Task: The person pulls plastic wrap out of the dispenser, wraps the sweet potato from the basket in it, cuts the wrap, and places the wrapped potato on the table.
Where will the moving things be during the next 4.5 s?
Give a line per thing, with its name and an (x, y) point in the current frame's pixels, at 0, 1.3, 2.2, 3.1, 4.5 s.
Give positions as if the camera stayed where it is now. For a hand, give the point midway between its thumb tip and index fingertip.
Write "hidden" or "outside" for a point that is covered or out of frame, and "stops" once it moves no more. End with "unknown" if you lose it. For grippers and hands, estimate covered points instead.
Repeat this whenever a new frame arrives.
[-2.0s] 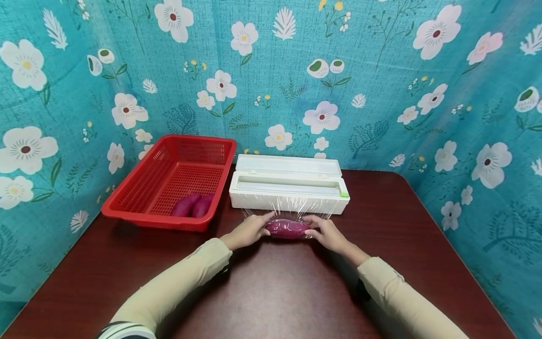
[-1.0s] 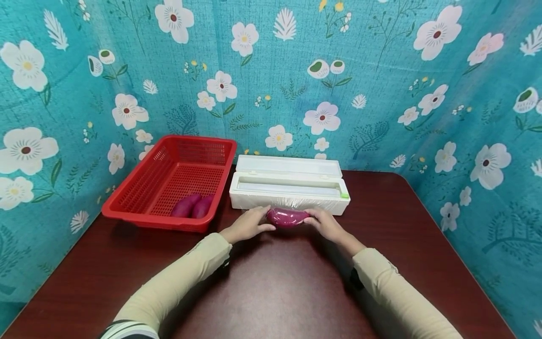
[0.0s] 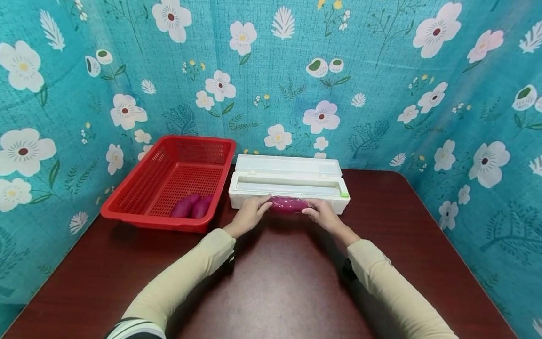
purple sweet potato in plastic wrap: (287, 204) (286, 216) stops
left hand: (277, 200) (273, 214) (284, 211) (335, 198) (345, 193)
right hand: (305, 208) (307, 214) (337, 200) (337, 199) (348, 198)

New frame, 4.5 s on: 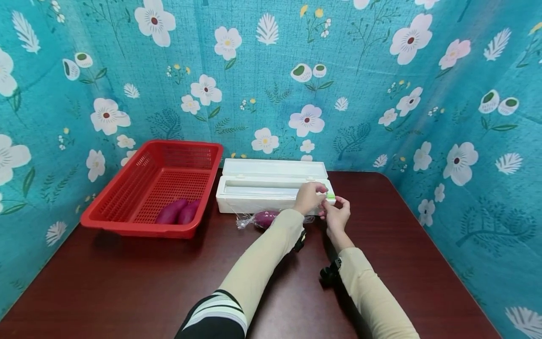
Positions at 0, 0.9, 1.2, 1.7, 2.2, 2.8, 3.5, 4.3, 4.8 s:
green slide cutter: (330, 197) (331, 196) (329, 196) (326, 196) (315, 194) (313, 194) stops
left hand: (331, 193) (334, 193) (331, 193) (328, 196) (318, 195) (321, 194) (319, 196) (317, 196) (313, 195)

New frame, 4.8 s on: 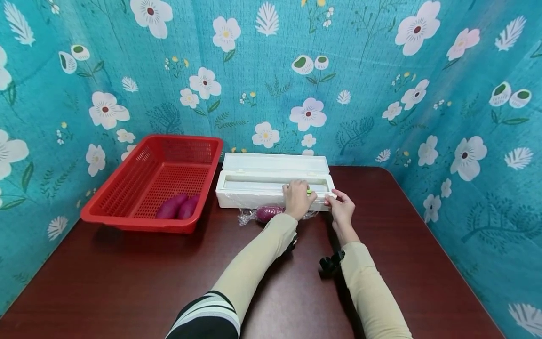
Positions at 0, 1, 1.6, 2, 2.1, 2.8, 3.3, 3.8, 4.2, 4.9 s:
purple sweet potato in plastic wrap: (268, 214) (268, 214) (268, 214) (268, 214) (268, 214) (268, 214) (268, 214) (268, 214) (273, 225) (270, 229)
green slide cutter: (309, 191) (277, 190) (261, 189) (250, 189) (248, 189) hidden hidden (221, 189) stops
left hand: (313, 191) (284, 189) (267, 186) (257, 185) (255, 186) (240, 185) (234, 185) (270, 201) (274, 224) (273, 228)
right hand: (335, 192) (335, 192) (335, 192) (336, 192) (335, 193) (336, 193) (334, 191) (331, 191) (302, 221) (299, 220)

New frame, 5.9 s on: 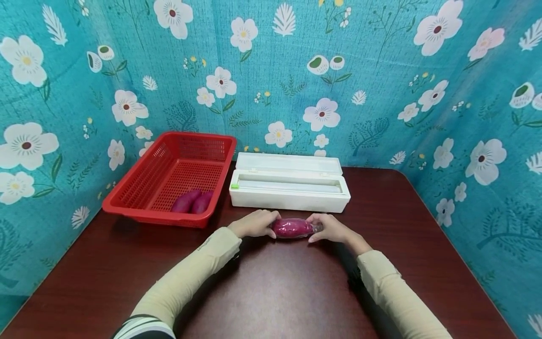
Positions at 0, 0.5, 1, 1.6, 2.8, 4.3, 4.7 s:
purple sweet potato in plastic wrap: (292, 228) (294, 226) (295, 227) (294, 228) (294, 228) (376, 198) (377, 202)
left hand: (283, 229) (286, 226) (291, 227) (292, 226) (289, 208) (286, 223) (286, 229)
right hand: (312, 233) (314, 233) (311, 235) (304, 232) (310, 230) (388, 205) (388, 210)

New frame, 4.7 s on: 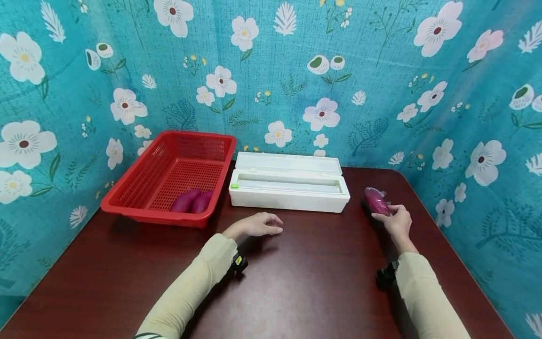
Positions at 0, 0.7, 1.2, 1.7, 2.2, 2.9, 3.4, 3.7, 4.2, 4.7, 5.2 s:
purple sweet potato in plastic wrap: (377, 202) (380, 207) (382, 205) (386, 209) stops
left hand: (286, 229) (286, 229) (284, 213) (274, 186) (264, 186) (261, 187) (259, 190) (260, 184) (258, 182) (258, 183) (261, 186)
right hand: (387, 210) (389, 215) (388, 209) (362, 190) (337, 188) (334, 192) (336, 190) (337, 186) stops

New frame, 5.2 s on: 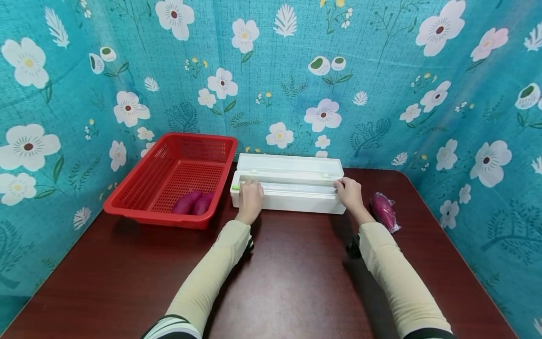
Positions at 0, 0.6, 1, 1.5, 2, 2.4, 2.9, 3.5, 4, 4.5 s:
clear plastic wrap sheet: (296, 189) (297, 188) (298, 184) (299, 178) (301, 174) (302, 168) (304, 164) (304, 156) stops
left hand: (262, 187) (261, 179) (261, 172) (262, 161) (265, 151) (266, 143) (266, 132) (266, 117) (266, 105) (268, 113)
right hand: (341, 183) (343, 182) (345, 177) (348, 168) (352, 158) (355, 151) (359, 140) (365, 126) (372, 116) (380, 121)

